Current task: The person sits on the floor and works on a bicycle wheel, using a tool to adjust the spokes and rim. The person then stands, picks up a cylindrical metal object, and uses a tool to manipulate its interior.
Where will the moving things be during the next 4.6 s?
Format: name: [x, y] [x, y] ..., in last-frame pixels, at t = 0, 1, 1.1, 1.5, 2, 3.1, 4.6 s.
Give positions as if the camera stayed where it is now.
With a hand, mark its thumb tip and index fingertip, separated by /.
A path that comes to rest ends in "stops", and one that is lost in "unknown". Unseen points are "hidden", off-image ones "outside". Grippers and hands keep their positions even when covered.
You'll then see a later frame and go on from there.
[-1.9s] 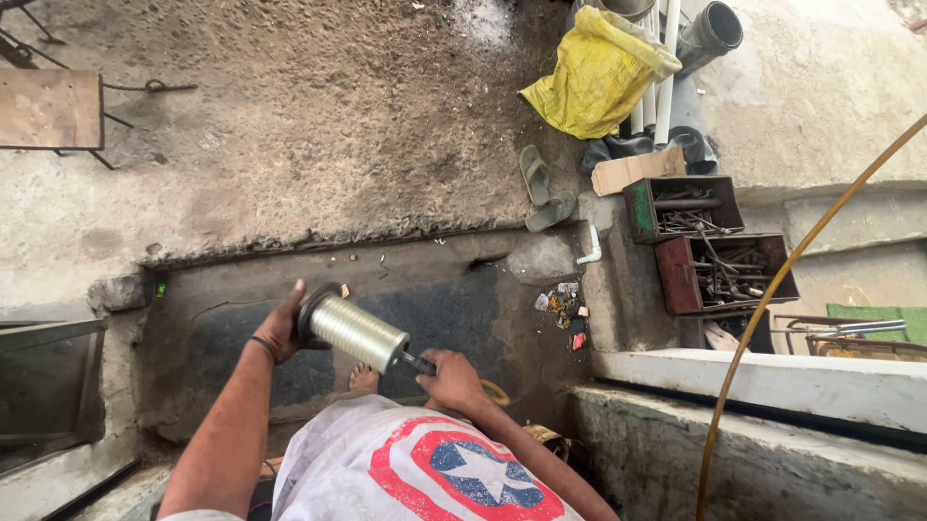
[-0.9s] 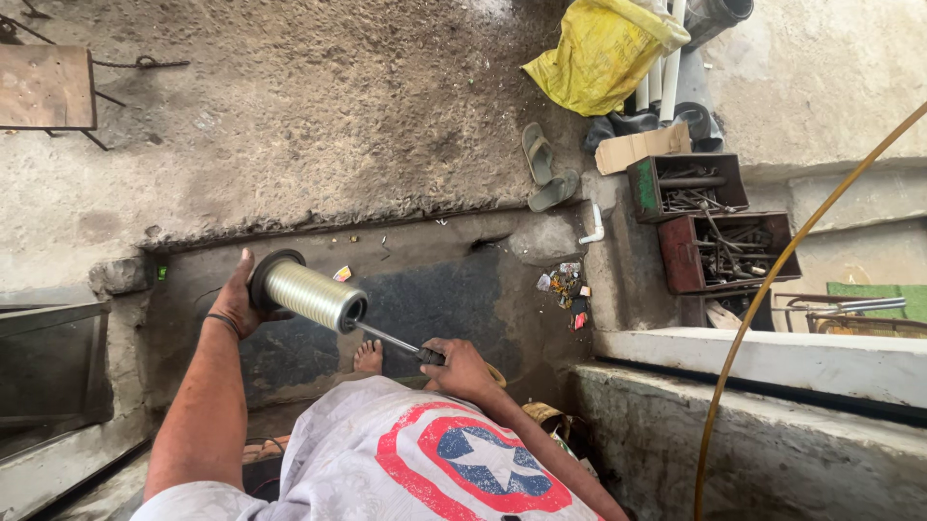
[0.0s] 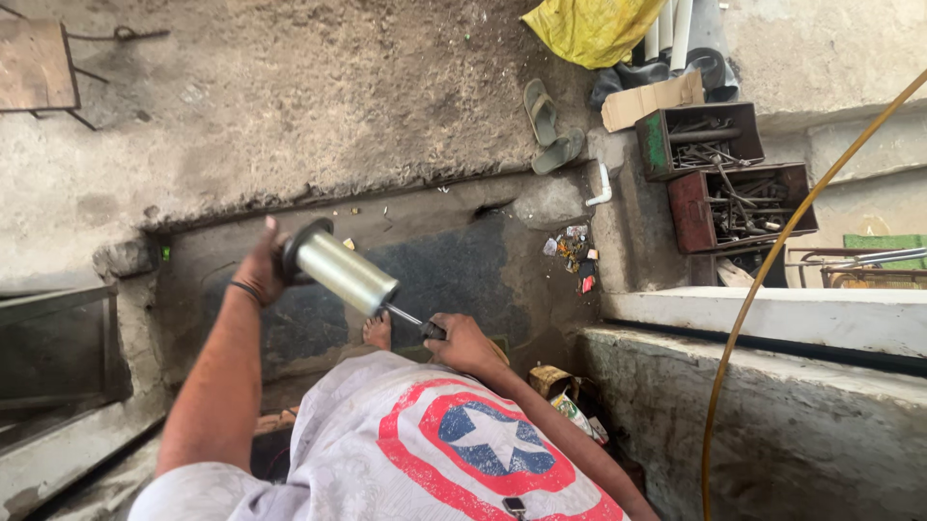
cylindrical metal mesh air filter: [340, 269] [334, 276] [364, 291] [348, 266] [323, 266] [352, 270] [406, 277]
air blow gun with metal nozzle and yellow hose: [420, 324] [420, 326] [428, 327] [425, 323] [418, 329] [427, 323] [456, 317]
left hand: [272, 215]/[312, 235] [272, 228]/[312, 248] [307, 234]/[340, 254] [293, 213]/[327, 229] [257, 221]/[301, 234] [298, 218]/[330, 232] [360, 238]/[361, 245]
right hand: [429, 342]/[432, 330] [429, 345]/[432, 331] [429, 340]/[432, 326] [430, 343]/[436, 326] [431, 350]/[435, 329] [433, 345]/[438, 332] [446, 332]/[451, 327]

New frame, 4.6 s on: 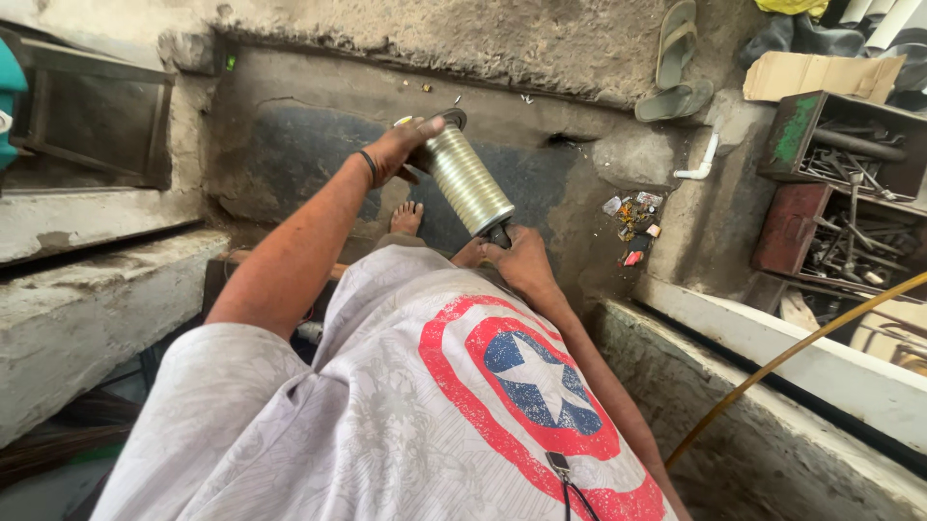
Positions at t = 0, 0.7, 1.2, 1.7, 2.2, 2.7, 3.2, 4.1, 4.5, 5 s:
cylindrical metal mesh air filter: [465, 177] [482, 168] [536, 196] [567, 202] [539, 178] [495, 131] [484, 95] [441, 97] [452, 135] [492, 167]
air blow gun with metal nozzle and yellow hose: [500, 236] [579, 194] [594, 229] [566, 262] [541, 264] [505, 237] [524, 204] [546, 181] [499, 232] [502, 276]
left hand: [434, 115]/[431, 125] [516, 144]/[471, 109] [552, 170]/[542, 146] [577, 193]/[580, 156] [552, 157]/[561, 131] [519, 126]/[527, 86] [496, 79]/[514, 51] [414, 9]/[481, 52] [464, 89]/[473, 83] [494, 141]/[508, 112]
right hand: [485, 246]/[491, 244] [580, 222]/[582, 216] [589, 248]/[590, 239] [590, 263]/[595, 254] [576, 251]/[575, 241] [540, 220]/[553, 217] [531, 209]/[542, 203] [568, 198]/[579, 204] [525, 243]/[534, 229] [554, 264]/[561, 261]

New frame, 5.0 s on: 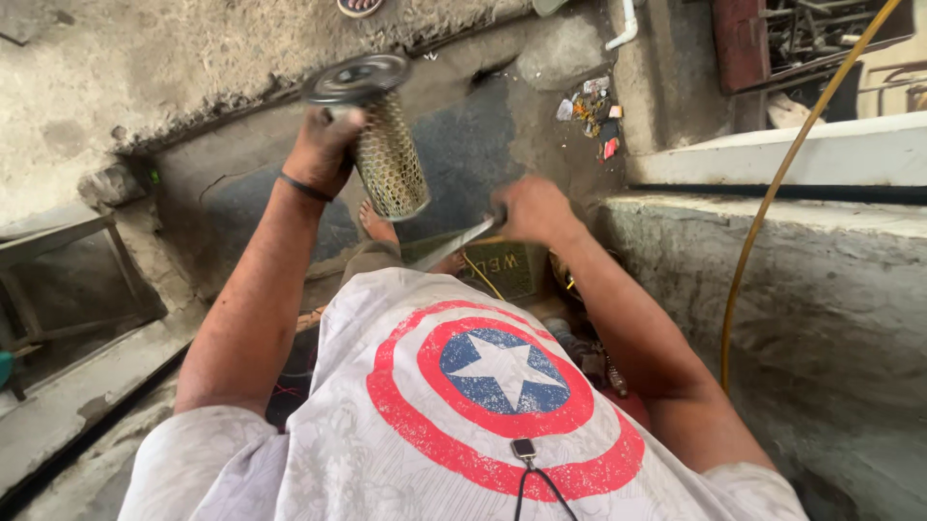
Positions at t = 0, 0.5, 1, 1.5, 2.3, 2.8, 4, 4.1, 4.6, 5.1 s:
cylindrical metal mesh air filter: [381, 142] [471, 214] [530, 225] [530, 231] [519, 190] [549, 112] [403, 118] [402, 118] [395, 134] [425, 144]
air blow gun with metal nozzle and yellow hose: [466, 236] [520, 263] [571, 258] [550, 288] [541, 267] [566, 196] [478, 202] [476, 199] [472, 204] [486, 206]
left hand: [363, 116]/[367, 80] [472, 191]/[473, 156] [540, 192]/[547, 170] [519, 157]/[581, 171] [534, 147]/[558, 162] [530, 67]/[530, 38] [347, 29]/[376, 64] [343, 27]/[373, 65] [349, 39]/[372, 75] [381, 60]/[395, 99]
right hand: [506, 199]/[512, 192] [531, 268]/[539, 253] [557, 287]/[563, 284] [550, 294]/[562, 290] [557, 269]/[567, 255] [556, 199]/[567, 206] [479, 225]/[484, 207] [478, 222]/[484, 206] [472, 223]/[478, 207] [482, 223]/[486, 213]

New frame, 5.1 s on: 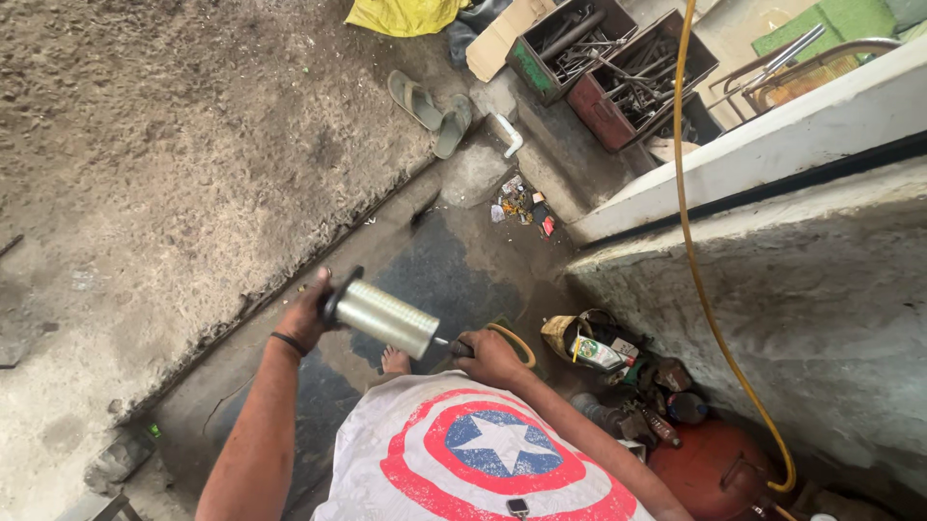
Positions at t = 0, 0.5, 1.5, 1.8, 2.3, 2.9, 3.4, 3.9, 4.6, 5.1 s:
cylindrical metal mesh air filter: [382, 316] [362, 298] [399, 325] [368, 307] [382, 328] [354, 307] [390, 311] [459, 353] [459, 353] [452, 338]
air blow gun with metal nozzle and yellow hose: [453, 346] [444, 342] [458, 347] [445, 345] [441, 346] [440, 341] [476, 355] [522, 384] [541, 390] [542, 388]
left hand: [323, 271]/[345, 291] [300, 253]/[330, 273] [342, 280]/[361, 304] [299, 273]/[328, 290] [312, 289]/[339, 307] [289, 272]/[318, 290] [333, 278]/[361, 291] [407, 312]/[426, 325] [407, 313]/[429, 327] [401, 305]/[423, 314]
right hand: [456, 363]/[457, 351] [452, 361]/[457, 354] [455, 361]/[456, 347] [453, 364]/[457, 350] [435, 362]/[440, 349] [449, 359]/[452, 350] [482, 380]/[492, 372] [516, 400]/[520, 389] [545, 409]/[544, 397] [551, 410]/[554, 398]

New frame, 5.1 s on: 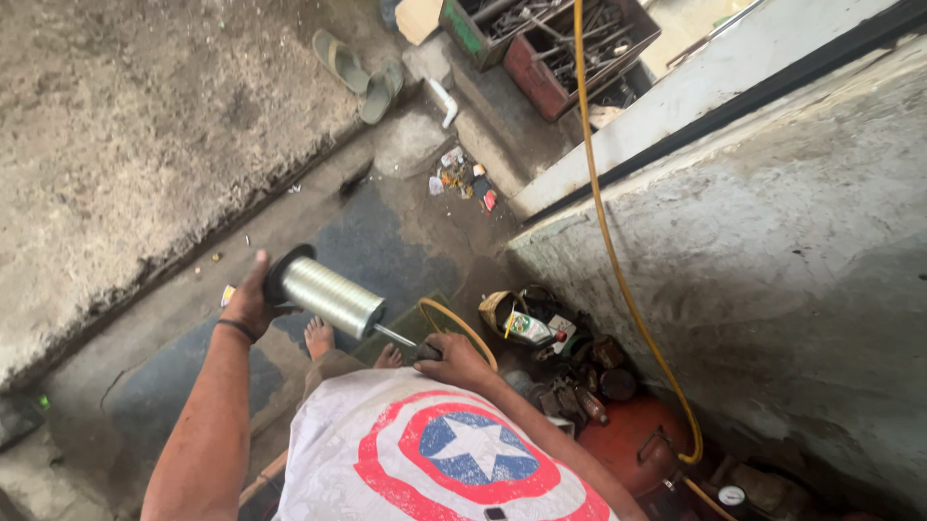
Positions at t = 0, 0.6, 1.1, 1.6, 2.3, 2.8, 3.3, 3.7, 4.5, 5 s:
cylindrical metal mesh air filter: [327, 294] [359, 300] [315, 243] [310, 228] [286, 211] [317, 240] [276, 193] [310, 237] [288, 215] [306, 225]
air blow gun with metal nozzle and yellow hose: [413, 344] [418, 330] [387, 289] [374, 275] [353, 264] [366, 273] [351, 262] [363, 277] [352, 268] [360, 272]
left hand: [261, 253]/[296, 267] [302, 248]/[328, 268] [255, 189]/[291, 211] [268, 168]/[288, 201] [243, 170]/[263, 183] [280, 208]/[294, 211] [241, 169]/[257, 168] [275, 205]/[291, 202] [247, 178]/[268, 177] [272, 197]/[285, 192]
right hand: [419, 367]/[428, 356] [411, 347]/[416, 334] [392, 308]/[400, 298] [379, 297]/[390, 288] [357, 284]/[365, 272] [361, 285]/[366, 275] [359, 287]/[365, 279] [360, 289]/[364, 279] [348, 280]/[357, 285] [352, 281]/[363, 282]

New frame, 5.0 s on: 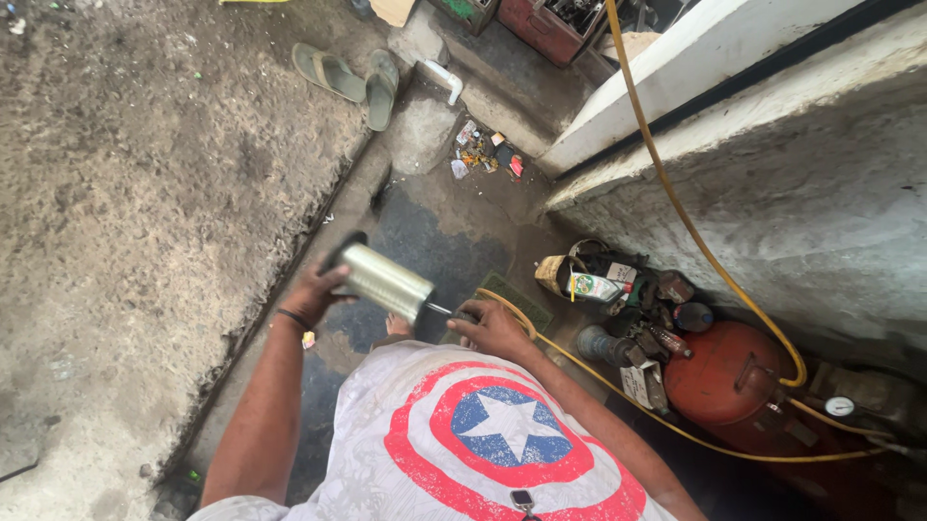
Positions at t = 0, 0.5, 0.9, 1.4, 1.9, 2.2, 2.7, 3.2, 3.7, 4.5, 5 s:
cylindrical metal mesh air filter: [382, 279] [344, 270] [345, 269] [412, 285] [452, 307] [445, 316] [487, 321] [465, 280] [580, 295] [588, 306] [585, 310]
air blow gun with metal nozzle and yellow hose: [453, 314] [433, 318] [437, 306] [471, 310] [517, 337] [549, 375] [546, 368] [571, 339] [572, 344] [575, 351] [566, 361]
left hand: [347, 269]/[348, 251] [293, 267]/[314, 256] [295, 259]/[310, 253] [377, 277]/[367, 263] [409, 282]/[405, 278] [463, 286]/[404, 261] [477, 296]/[472, 264] [456, 275]/[448, 274] [582, 290]/[583, 260] [588, 301]/[592, 269] [588, 309]/[591, 270]
right hand: [452, 327]/[457, 320] [455, 337]/[450, 324] [458, 327]/[454, 317] [464, 323]/[475, 317] [520, 351]/[525, 337] [576, 327]/[586, 327] [565, 345]/[564, 334] [564, 353]/[567, 342] [579, 373]/[586, 363] stops

